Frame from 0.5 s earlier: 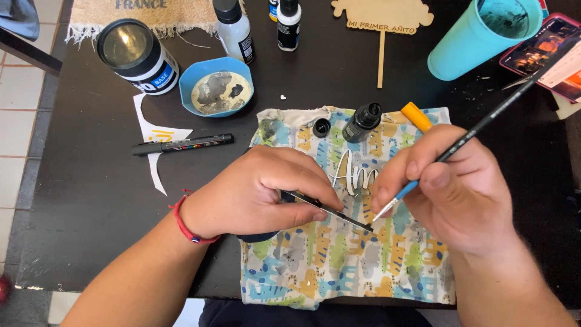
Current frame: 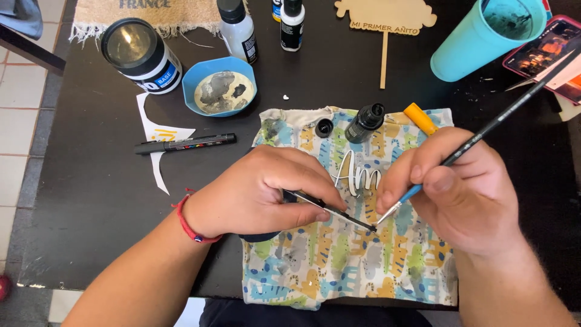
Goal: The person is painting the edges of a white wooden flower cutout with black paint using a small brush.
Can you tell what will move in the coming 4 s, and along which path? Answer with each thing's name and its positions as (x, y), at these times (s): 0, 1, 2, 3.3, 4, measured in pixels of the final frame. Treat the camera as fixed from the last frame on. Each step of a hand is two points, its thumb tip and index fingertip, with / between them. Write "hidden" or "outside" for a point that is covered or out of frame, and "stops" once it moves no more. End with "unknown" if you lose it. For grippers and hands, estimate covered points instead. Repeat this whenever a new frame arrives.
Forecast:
white wooden flower cutout: (330, 209) (328, 206) (276, 163) (279, 154) (279, 154)
small black and blue paintbrush: (477, 138) (516, 145) (506, 128) (526, 123) (496, 195)
left hand: (331, 215)/(343, 208) (313, 201)/(346, 173) (277, 172)/(285, 81) outside (132, 281)/(133, 270)
right hand: (432, 175)/(413, 181) (536, 140)/(514, 141) (523, 132)/(513, 126) (564, 126)/(502, 126) (434, 182)/(435, 165)

